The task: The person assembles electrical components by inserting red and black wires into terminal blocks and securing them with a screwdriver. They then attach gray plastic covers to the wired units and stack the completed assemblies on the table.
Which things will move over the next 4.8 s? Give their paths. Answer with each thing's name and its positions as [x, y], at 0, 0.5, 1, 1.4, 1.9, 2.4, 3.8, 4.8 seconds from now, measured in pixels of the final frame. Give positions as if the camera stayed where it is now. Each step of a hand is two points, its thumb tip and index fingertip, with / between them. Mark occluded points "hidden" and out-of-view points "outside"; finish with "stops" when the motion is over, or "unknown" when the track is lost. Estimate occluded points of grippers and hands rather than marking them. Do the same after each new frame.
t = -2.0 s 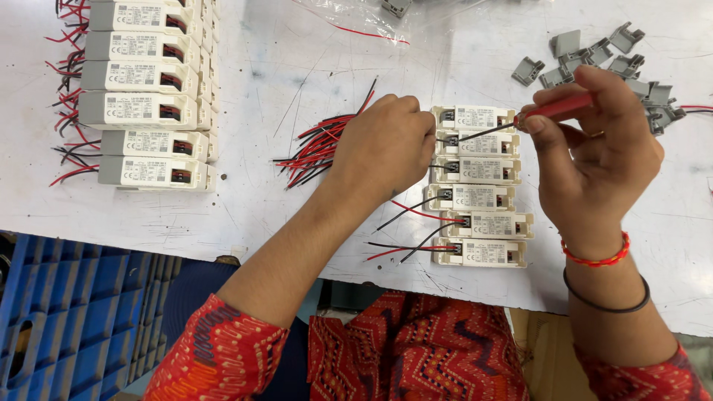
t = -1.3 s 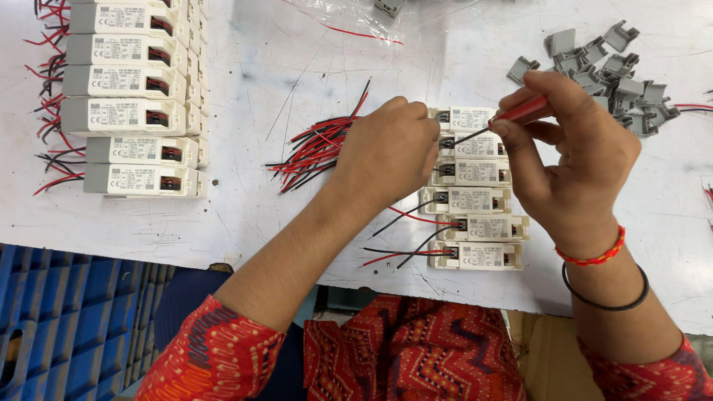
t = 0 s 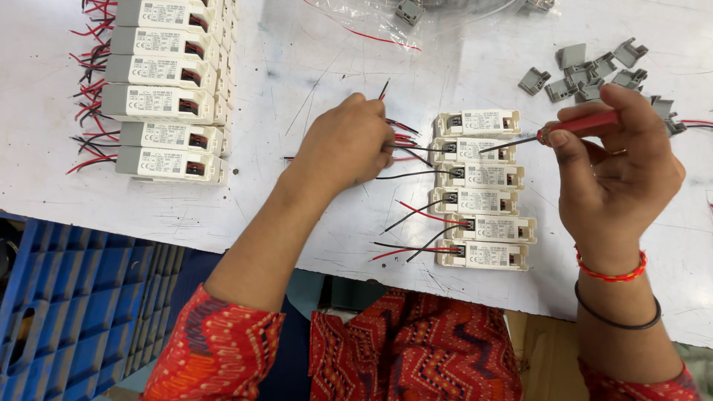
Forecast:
red-handled screwdriver: [554, 133] [550, 189] [520, 186] [516, 184] [518, 180] [540, 180] [527, 150] [525, 150]
red wire: hidden [411, 145] [447, 201] [447, 200] [435, 198] [412, 192] stops
left hand: [386, 161]/[382, 152] [385, 147]/[392, 138] [435, 192]/[425, 191] [436, 196]/[427, 195] [430, 193]/[415, 191] [354, 161]/[352, 155] [446, 163]/[459, 151] [449, 170]/[459, 156]
right hand: [561, 130]/[598, 95] [561, 190]/[607, 152] [523, 185]/[559, 146] [517, 185]/[550, 145] [524, 179]/[558, 138] [555, 175]/[596, 141] [529, 147]/[562, 108] [517, 146]/[553, 106]

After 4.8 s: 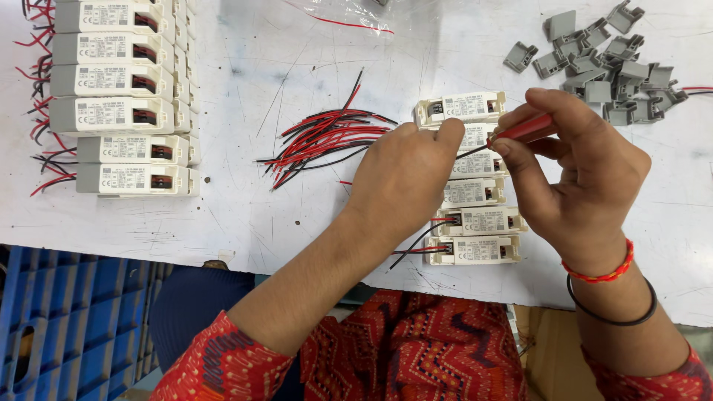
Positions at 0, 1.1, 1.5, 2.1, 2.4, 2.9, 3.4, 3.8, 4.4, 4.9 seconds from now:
red-handled screwdriver: [504, 137] [538, 139] [543, 138] [514, 104] [504, 105] [491, 102] [537, 92] [528, 113] [529, 79] [526, 77]
red wire: hidden hidden [299, 139] [417, 137] [420, 134] [419, 135] [375, 151] stops
red wire: hidden hidden hidden hidden hidden hidden hidden [358, 124] [373, 79] [420, 111]
left hand: [429, 160]/[439, 144] [333, 147]/[331, 141] [313, 121]/[320, 114] [416, 128]/[408, 126] [413, 132]/[405, 135] [419, 136]/[409, 140] [317, 108]/[318, 108] [353, 136]/[345, 124] [359, 85]/[371, 75] [408, 106]/[403, 110]
right hand: [496, 133]/[531, 87] [550, 140]/[595, 101] [556, 143]/[603, 101] [518, 106]/[558, 60] [506, 101]/[537, 59] [488, 95]/[519, 57] [552, 90]/[596, 45] [538, 103]/[575, 64] [547, 75]/[586, 26] [536, 81]/[578, 24]

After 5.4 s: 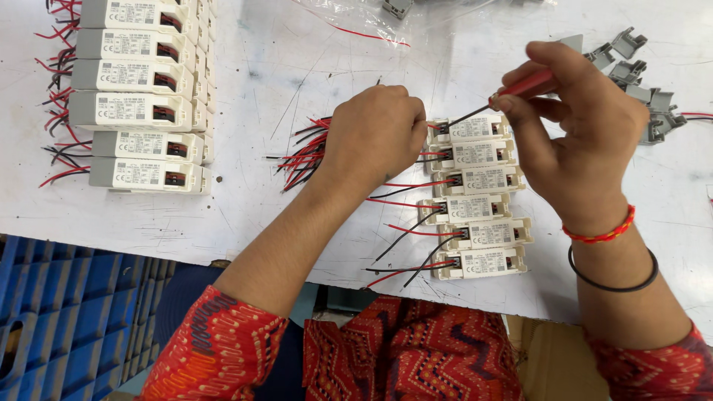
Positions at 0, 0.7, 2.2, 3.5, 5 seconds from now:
red-handled screwdriver: [501, 99] [539, 110] [533, 122] [539, 111] [530, 117]
white LED driver unit: [468, 129] [468, 129] [468, 129] [468, 129] [487, 132]
black wire: hidden hidden [357, 113] [443, 126] [454, 133]
left hand: [423, 124]/[413, 129] [353, 141]/[351, 137] [351, 95]/[346, 100] [422, 118]/[427, 115] [423, 135]/[433, 129]
right hand: [506, 95]/[533, 57] [554, 111]/[598, 63] [546, 122]/[586, 83] [550, 112]/[595, 74] [539, 110]/[585, 74]

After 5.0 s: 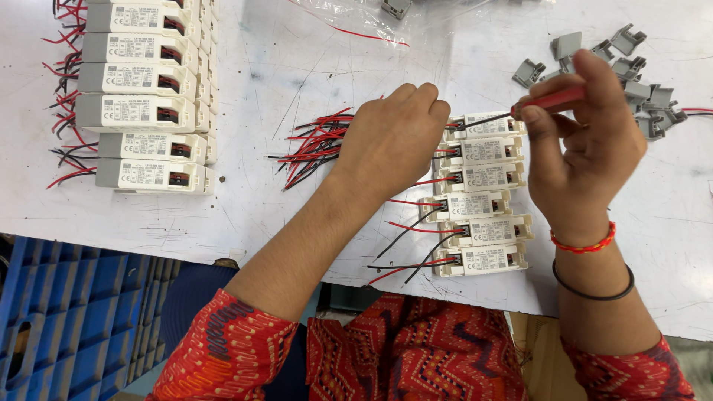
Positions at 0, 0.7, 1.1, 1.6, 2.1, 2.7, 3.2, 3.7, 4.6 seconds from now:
red-handled screwdriver: [524, 109] [518, 96] [514, 95] [528, 95] [659, 197] [658, 204] stops
white LED driver unit: [480, 260] [480, 260] [480, 260] [480, 260] [480, 260] [497, 258] [488, 261] [488, 257] [499, 265]
gray plastic cover: hidden hidden hidden hidden hidden hidden [651, 124] [474, 267] [482, 274]
black wire: [450, 128] [452, 126] [452, 125] [454, 125] [419, 124] stops
left hand: [420, 130]/[429, 124] [421, 130]/[426, 126] [429, 132]/[433, 125] [435, 130]/[438, 124] [414, 161]/[407, 158] [455, 272]/[453, 271] [439, 252]/[440, 253] [437, 252]/[446, 250] [450, 257]/[444, 252]
right hand: [533, 103]/[577, 66] [523, 89]/[553, 47] [514, 89]/[546, 48] [527, 88]/[566, 49] [669, 203]/[690, 200] [658, 160]/[676, 153] [657, 133]/[655, 126] [488, 271]/[487, 262] [471, 287]/[478, 262]

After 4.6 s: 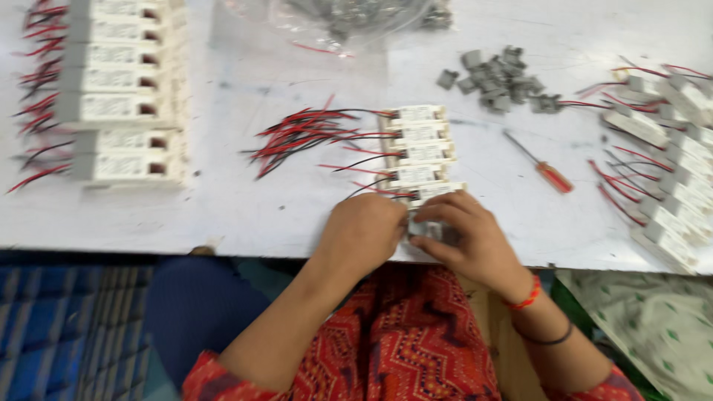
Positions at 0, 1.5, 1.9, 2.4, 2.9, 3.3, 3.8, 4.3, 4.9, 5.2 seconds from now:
white LED driver unit: [440, 232] [426, 224] [426, 227] [445, 228] [461, 238] [455, 247] [455, 252] [453, 241] [83, 153] [87, 141]
gray plastic cover: [424, 229] [408, 225] [410, 227] [459, 214] hidden hidden hidden hidden [20, 151] [31, 141]
left hand: [399, 225]/[394, 224] [397, 236]/[399, 214] [403, 244]/[405, 218] [440, 254]/[370, 178] [435, 274]/[443, 236] [444, 274]/[433, 250] [459, 274]/[437, 251] [436, 260]/[433, 231] [52, 139]/[23, 148] [63, 135]/[24, 159]
right hand: [418, 243]/[419, 219] [421, 246]/[419, 210] [417, 242]/[418, 213] [472, 216]/[455, 195] [518, 158]/[483, 215] [525, 155]/[484, 210] [525, 158]/[483, 212] [522, 157]/[486, 209] [542, 189]/[507, 205] [527, 192]/[494, 208]

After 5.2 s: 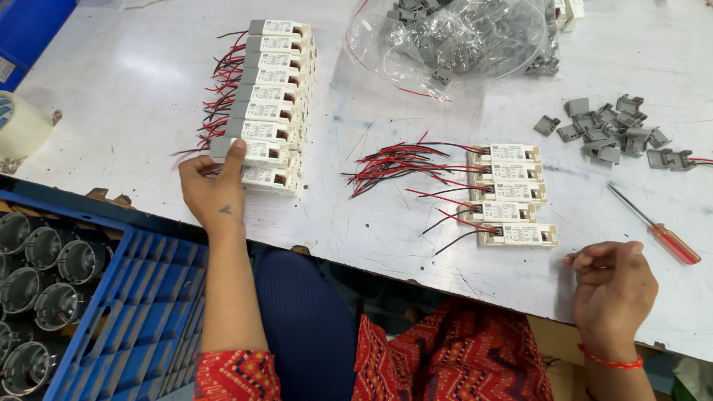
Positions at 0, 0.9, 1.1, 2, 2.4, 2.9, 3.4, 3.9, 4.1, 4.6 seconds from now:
white LED driver unit: [251, 151] [267, 147] stops
white LED driver unit: [518, 235] [517, 230] [515, 232] [520, 238] [511, 243] [506, 248] [533, 253] [539, 274] [539, 276] [529, 270]
gray plastic cover: [223, 148] [242, 144] stops
gray plastic cover: hidden [603, 148] [613, 152] [497, 236] [495, 240] [492, 246] [538, 240] hidden hidden hidden
left hand: [241, 146]/[215, 160] [467, 238]/[480, 233] [461, 241]/[470, 243] [466, 238]/[470, 240] [492, 257]/[481, 228] [483, 261]/[482, 238] [509, 253]/[483, 191] [513, 293]/[513, 261] [508, 288]/[512, 260] [529, 286]/[522, 253]
right hand: [642, 251]/[596, 262] [599, 155]/[623, 149] [602, 168]/[615, 151] [504, 253]/[497, 229] [501, 257]/[494, 236] [497, 263]/[500, 232] [543, 246]/[536, 223] [634, 205]/[570, 236] [641, 205]/[580, 243] [659, 205]/[567, 230]

